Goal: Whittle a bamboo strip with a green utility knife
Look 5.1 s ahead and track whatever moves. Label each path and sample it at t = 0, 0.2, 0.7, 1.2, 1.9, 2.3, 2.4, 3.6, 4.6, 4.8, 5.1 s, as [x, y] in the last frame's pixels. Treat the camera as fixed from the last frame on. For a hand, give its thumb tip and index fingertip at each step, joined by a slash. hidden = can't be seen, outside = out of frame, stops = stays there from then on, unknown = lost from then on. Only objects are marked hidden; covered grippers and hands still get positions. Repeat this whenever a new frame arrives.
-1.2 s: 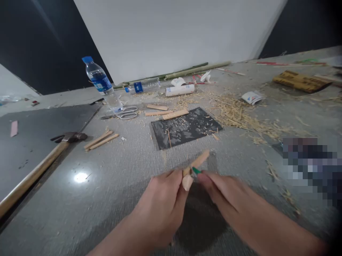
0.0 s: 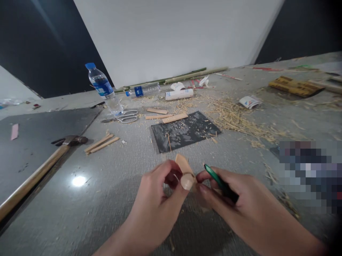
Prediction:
flat bamboo strip: [187, 171] [185, 181] [184, 171] [181, 174] [183, 176] stops
green utility knife: [218, 181] [220, 182] [203, 179] [199, 179] stops
left hand: [192, 175]/[191, 183] [186, 168]/[188, 181] [187, 172]/[191, 180] [198, 186]/[191, 191] [197, 183]/[187, 196] [199, 191]/[189, 196] [199, 191]/[190, 194] [196, 185]/[184, 195] [197, 183]/[183, 196] [199, 187]/[186, 197] [198, 189]/[184, 197]
right hand: [197, 183]/[208, 202] [199, 184]/[201, 199] [204, 185]/[191, 180] [199, 185]/[197, 202] [201, 187]/[190, 189] [202, 188]/[202, 209] [201, 186]/[208, 213] [196, 185]/[200, 211] [207, 183]/[204, 209] [206, 184]/[191, 204] [207, 183]/[192, 202]

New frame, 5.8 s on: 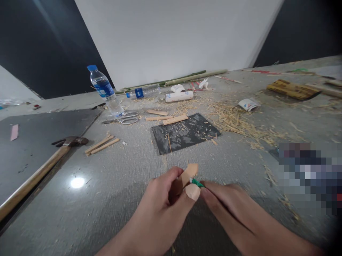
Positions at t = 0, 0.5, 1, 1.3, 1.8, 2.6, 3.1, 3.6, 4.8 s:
flat bamboo strip: [183, 179] [182, 179] [182, 179] [182, 179] [184, 178] [187, 184] [186, 183] [186, 182] [192, 173]
green utility knife: [199, 184] [200, 182] [200, 182] [200, 182] [201, 182] [229, 176] [225, 175] [227, 169] [215, 166]
left hand: [198, 184]/[188, 197] [197, 187]/[182, 199] [197, 188]/[184, 198] [196, 183]/[183, 197] [198, 182]/[184, 196] [200, 190]/[194, 198] [199, 190]/[193, 199] [198, 185]/[196, 200] [185, 174]/[182, 171]
right hand: [206, 186]/[197, 213] [211, 190]/[195, 199] [209, 186]/[196, 202] [208, 186]/[202, 209] [206, 190]/[204, 211] [203, 177]/[201, 181] [201, 178]/[203, 191] [209, 166]/[206, 165] [211, 164]/[202, 162]

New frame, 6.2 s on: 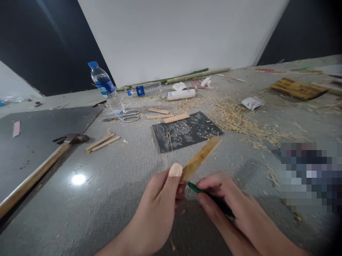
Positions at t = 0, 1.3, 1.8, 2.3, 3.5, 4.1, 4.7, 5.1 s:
flat bamboo strip: [198, 160] [188, 151] [196, 157] [201, 159] [192, 154] [199, 158] [228, 175] [199, 157]
green utility knife: [203, 193] [221, 149] [198, 187] [197, 190] [212, 164] [198, 189] [202, 192] [205, 193]
left hand: [180, 163]/[178, 194] [174, 154]/[172, 187] [183, 159]/[177, 192] [185, 164]/[180, 194] [175, 162]/[176, 193] [177, 165]/[181, 197] [186, 171]/[180, 212] [178, 167]/[176, 199]
right hand: [202, 197]/[197, 197] [221, 152]/[219, 153] [203, 195]/[183, 186] [205, 198]/[185, 188] [214, 172]/[215, 186] [198, 194]/[196, 209] unknown

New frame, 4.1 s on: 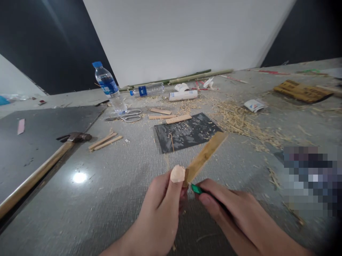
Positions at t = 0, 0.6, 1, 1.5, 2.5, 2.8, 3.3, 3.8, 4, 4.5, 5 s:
flat bamboo strip: [201, 160] [231, 177] [202, 159] [206, 160] [206, 160] [202, 160] [205, 166] [208, 178] [205, 179] [203, 178] [193, 164]
green utility knife: [199, 191] [204, 193] [207, 195] [201, 196] [203, 193] [204, 178] [240, 167] [242, 158] [238, 159] [237, 159] [215, 173]
left hand: [180, 166]/[182, 198] [188, 172]/[182, 213] [180, 168]/[177, 200] [182, 173]/[181, 203] [180, 168]/[180, 195] [186, 166]/[181, 200] [188, 166]/[180, 202] [198, 177]/[191, 201] [197, 175]/[192, 198] [192, 174]/[185, 203] [182, 161]/[177, 188]

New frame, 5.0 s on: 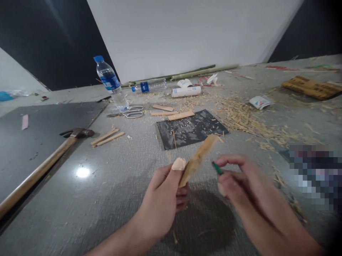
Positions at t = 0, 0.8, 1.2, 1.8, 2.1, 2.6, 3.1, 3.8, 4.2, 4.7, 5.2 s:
flat bamboo strip: [196, 161] [192, 164] [194, 160] [194, 181] [189, 183] [189, 177] [188, 173] [187, 172] [186, 176] [189, 172] [189, 173]
green utility knife: [219, 170] [206, 164] [217, 167] [226, 174] [215, 175] [201, 173] [190, 191] [187, 186] [208, 158] [193, 188] [190, 192]
left hand: [185, 157]/[180, 184] [191, 159]/[180, 189] [184, 157]/[181, 187] [187, 175]/[188, 206] [181, 200]/[176, 210] [183, 196]/[176, 203] [176, 190]/[176, 202] [177, 189]/[175, 201] [182, 194]/[177, 205] [179, 193]/[177, 203] [177, 192]/[176, 202]
right hand: [219, 174]/[210, 166] [215, 178]/[206, 175] [215, 176]/[213, 164] [206, 170]/[203, 172] [202, 173]/[198, 174] [204, 182]/[196, 165] [198, 200]/[193, 201] [214, 206]/[187, 190] [222, 169]/[214, 164] [201, 196]/[198, 201] [197, 198]/[196, 205]

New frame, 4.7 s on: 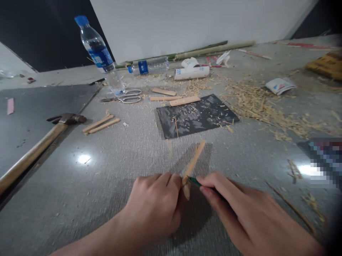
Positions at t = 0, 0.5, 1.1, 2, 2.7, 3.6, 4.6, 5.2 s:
green utility knife: [197, 183] [194, 186] [191, 184] [206, 180] [198, 179] [199, 183] [192, 179] [198, 183]
right hand: [207, 192]/[202, 196] [202, 193]/[200, 200] [207, 195]/[202, 204] [230, 195]/[199, 182] [210, 185]/[197, 182] [200, 189]/[203, 199] [215, 191]/[195, 185] [205, 190]/[204, 199]

